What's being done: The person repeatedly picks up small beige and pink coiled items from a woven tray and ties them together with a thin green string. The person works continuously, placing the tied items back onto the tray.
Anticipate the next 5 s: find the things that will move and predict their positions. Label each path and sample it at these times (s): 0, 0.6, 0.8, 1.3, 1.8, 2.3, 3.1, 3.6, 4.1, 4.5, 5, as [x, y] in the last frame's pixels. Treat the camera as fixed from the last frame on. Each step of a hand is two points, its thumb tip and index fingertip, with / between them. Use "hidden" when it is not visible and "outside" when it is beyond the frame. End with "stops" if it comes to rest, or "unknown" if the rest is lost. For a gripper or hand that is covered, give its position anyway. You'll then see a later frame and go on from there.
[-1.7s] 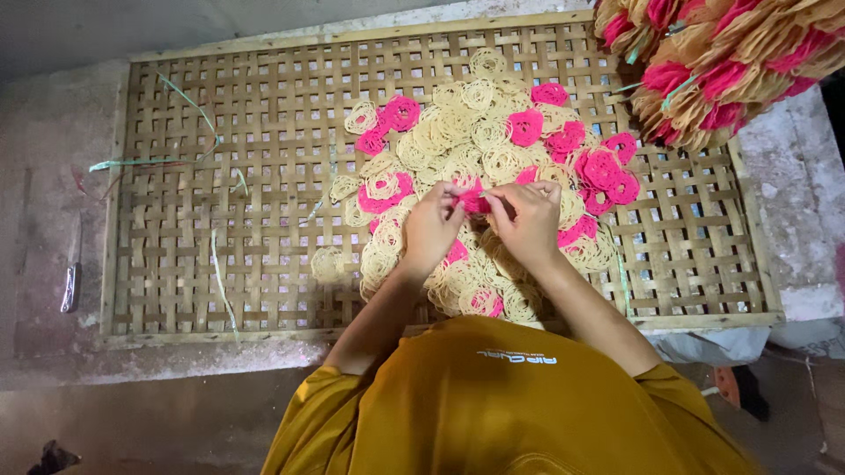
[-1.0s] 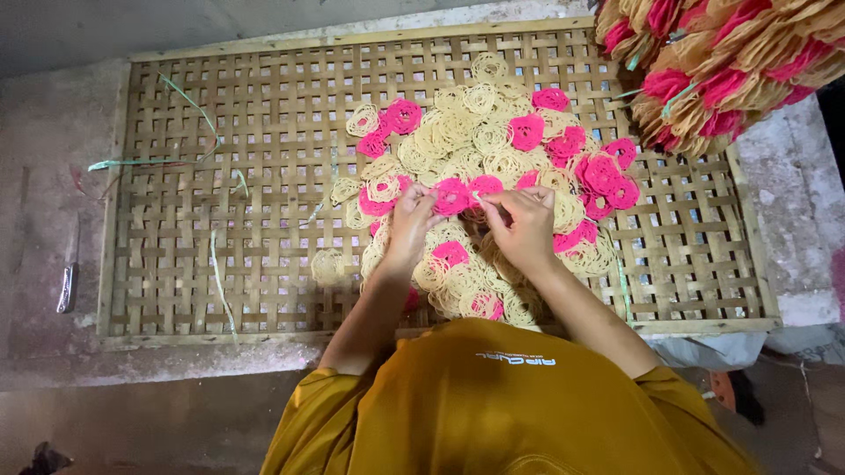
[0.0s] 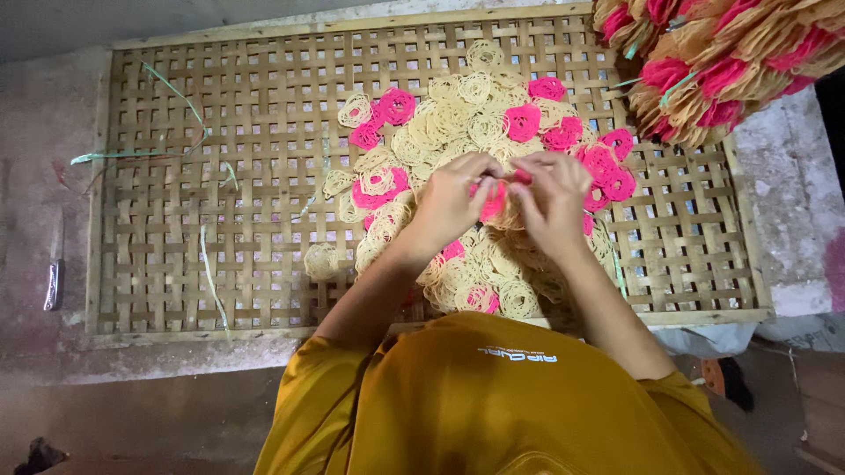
green string of beige and pink coils: [502, 218] [505, 218] [497, 221] [491, 229] [478, 237] [481, 232] [487, 224] [486, 224] [485, 222] [518, 208] [534, 192]
pink coil: [473, 175] [463, 170] [462, 174] [475, 183] [464, 196] [470, 193] [477, 186] [476, 183] [477, 196] [474, 201] [521, 167]
left hand: [491, 182]/[498, 173] [466, 172]/[468, 156] [452, 171]/[464, 156] [457, 186]/[471, 170] [455, 199]/[462, 187] [454, 202]/[465, 185] [462, 196]/[470, 181] [461, 190]/[470, 179] [466, 198]/[479, 187] [456, 188]/[468, 188] [489, 136]/[498, 132]
right hand: [517, 187]/[517, 172] [508, 191]/[512, 191] [491, 191]/[494, 191] [482, 188]/[488, 189] [468, 204]/[478, 206] [475, 199]/[479, 197] [480, 195]/[484, 191] [488, 190]/[487, 186] [481, 197]/[487, 187] [587, 197]/[587, 182] [594, 194]/[598, 193]

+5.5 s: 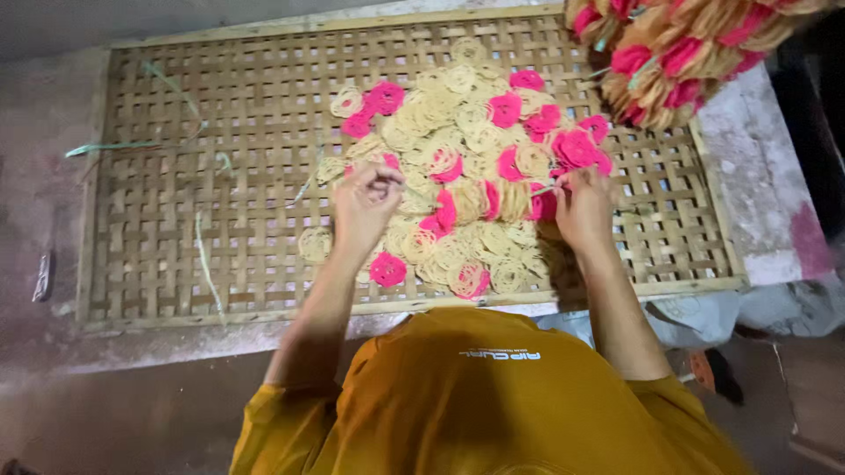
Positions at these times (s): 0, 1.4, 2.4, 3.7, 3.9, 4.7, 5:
beige coil: hidden hidden hidden hidden [408, 193] [423, 198] [441, 202]
left hand: [399, 184]/[403, 179] [411, 208]/[423, 194] [405, 212]/[412, 206] [415, 217]/[416, 179] [404, 207]/[404, 189] [415, 200]/[428, 183] [426, 188]/[436, 177]
right hand: [559, 182]/[563, 174] [426, 208]/[431, 205] [448, 200]/[445, 196] [455, 192]/[446, 190] [451, 196]/[446, 190] [430, 203]/[432, 198] [468, 187]/[461, 182]

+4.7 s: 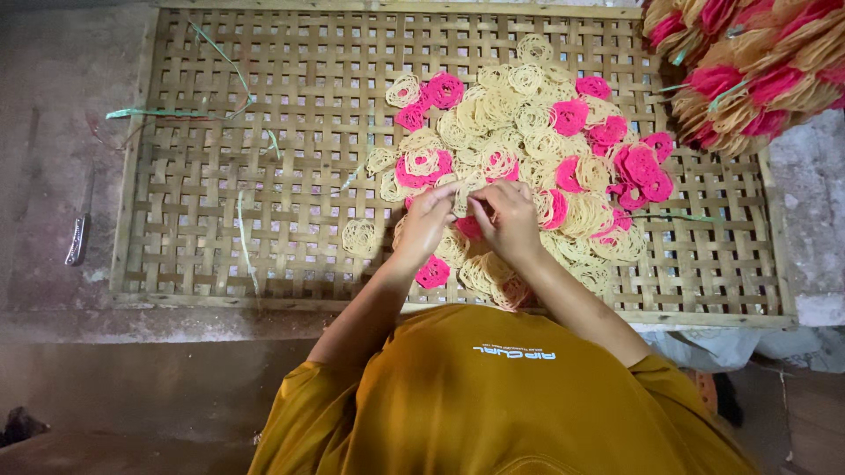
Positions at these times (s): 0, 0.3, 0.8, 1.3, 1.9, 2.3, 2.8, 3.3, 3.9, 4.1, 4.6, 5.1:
beige coil: [463, 197] [484, 203] [489, 205] hidden hidden hidden hidden hidden hidden hidden hidden hidden
beige coil: hidden hidden hidden [453, 185] [472, 192] [483, 191] [487, 205] hidden hidden hidden hidden hidden
beige coil: hidden hidden hidden hidden hidden hidden hidden [463, 166] [482, 182] [483, 198] [489, 204] hidden
left hand: [453, 198]/[468, 181] [472, 188]/[484, 179] [441, 210]/[459, 178] [432, 180]/[433, 168] [455, 197]/[464, 181] [473, 185]/[481, 176] [468, 167]/[478, 153] [459, 161]/[463, 150] [475, 186]/[486, 175] [481, 172]/[483, 162] [465, 194]/[462, 160] [444, 164]/[451, 152]
right hand: [471, 203]/[475, 199] [513, 191]/[507, 186] [509, 190]/[504, 181] [481, 197]/[482, 196] [477, 195]/[481, 195] [485, 195]/[485, 191] [504, 184]/[496, 182] [503, 190]/[499, 193] [490, 189]/[495, 188] [515, 177]/[511, 163] [516, 186]/[511, 182] [492, 188]/[491, 186]

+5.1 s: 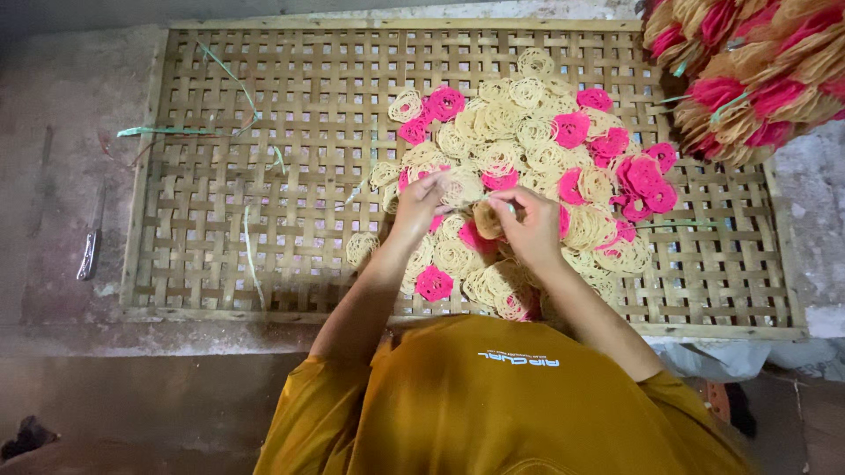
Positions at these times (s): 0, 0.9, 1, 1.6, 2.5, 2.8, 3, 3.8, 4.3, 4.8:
beige coil: [459, 187] [466, 192] [468, 193] [481, 206] hidden hidden hidden hidden hidden hidden
beige coil: hidden hidden hidden hidden [485, 159] [469, 173] [474, 174] [489, 205] hidden hidden
beige coil: [424, 174] [424, 174] [424, 174] [424, 174] [424, 174] [424, 174] [424, 174] [424, 174] [408, 167] [462, 184]
left hand: [448, 176]/[455, 164] [458, 188]/[463, 173] [459, 190]/[465, 175] [464, 191]/[474, 186] [484, 154]/[495, 145] [455, 164]/[467, 155] [462, 172]/[475, 157] [491, 199]/[504, 180] [423, 175]/[426, 158] [448, 188]/[454, 176]
right hand: [495, 199]/[494, 198] [477, 203]/[480, 199] [477, 202]/[481, 199] [507, 191]/[505, 178] [509, 193]/[506, 196] [491, 188]/[489, 192] [486, 188]/[487, 193] [502, 194]/[498, 191] [502, 195]/[494, 194] [477, 192]/[476, 192]

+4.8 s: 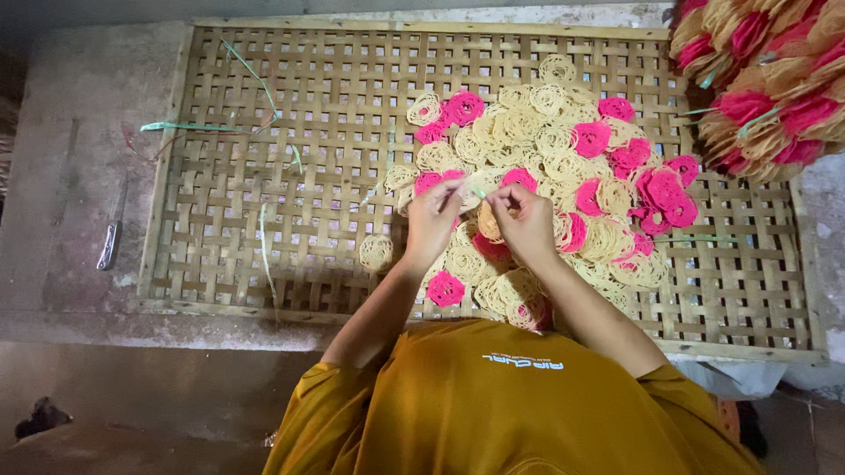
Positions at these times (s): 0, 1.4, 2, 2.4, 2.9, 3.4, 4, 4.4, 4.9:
green string of beige and pink coils: [557, 232] [556, 234] [557, 231] [553, 230] [552, 229] [555, 229] [530, 227] [538, 225] [621, 218]
beige coil: [477, 189] [487, 221] hidden hidden hidden hidden hidden hidden hidden
pink coil: [453, 178] [456, 185] [487, 196] [486, 214] [492, 215] hidden hidden hidden hidden
pink coil: [444, 218] [444, 218] [446, 213] [448, 209] [450, 204] [459, 190] [476, 211] [468, 205] [633, 192]
left hand: [462, 192]/[469, 180] [440, 175]/[446, 166] [474, 198]/[484, 191] [485, 193]/[491, 180] [443, 215]/[451, 196] [446, 189]/[448, 177] [458, 207]/[465, 192] [449, 194]/[456, 184] [647, 129]/[677, 119]
right hand: [492, 197]/[490, 197] [490, 204]/[489, 209] [488, 200]/[489, 201] [495, 204]/[493, 197] [502, 202]/[498, 201] [485, 205]/[488, 205] [570, 215]/[563, 187] [618, 236]/[620, 229] [664, 218]/[659, 215]

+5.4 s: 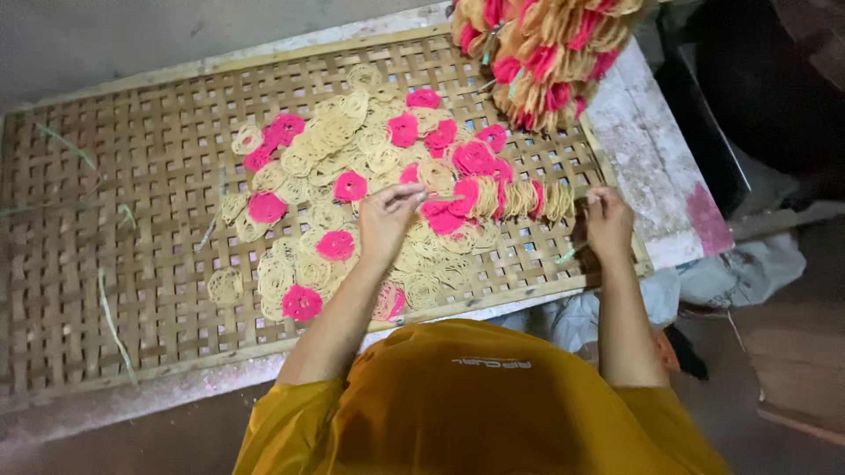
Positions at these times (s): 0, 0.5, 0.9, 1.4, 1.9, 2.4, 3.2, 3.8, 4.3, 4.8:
pink coil: [463, 197] [446, 220] [445, 218] hidden hidden hidden hidden hidden hidden hidden
beige coil: hidden hidden [402, 209] [420, 206] [421, 202] [426, 207] [445, 205] hidden hidden hidden
beige coil: hidden hidden hidden hidden hidden hidden hidden [414, 217] [433, 208] [455, 207]
left hand: [420, 198]/[423, 190] [425, 214]/[422, 198] [397, 233]/[403, 240] [408, 210]/[422, 209] [405, 204]/[415, 192] [416, 221]/[426, 199] [437, 199]/[434, 182] [405, 211]/[412, 197] [421, 212]/[432, 200] [455, 194]/[457, 181]
right hand: [591, 179]/[591, 179] [450, 203]/[448, 202] [456, 207]/[454, 206] [434, 213]/[439, 210] [436, 209]/[436, 205] [434, 207]/[435, 205] [458, 203]/[452, 199] [444, 218]/[444, 219] [438, 212]/[442, 210] [459, 203]/[457, 196]

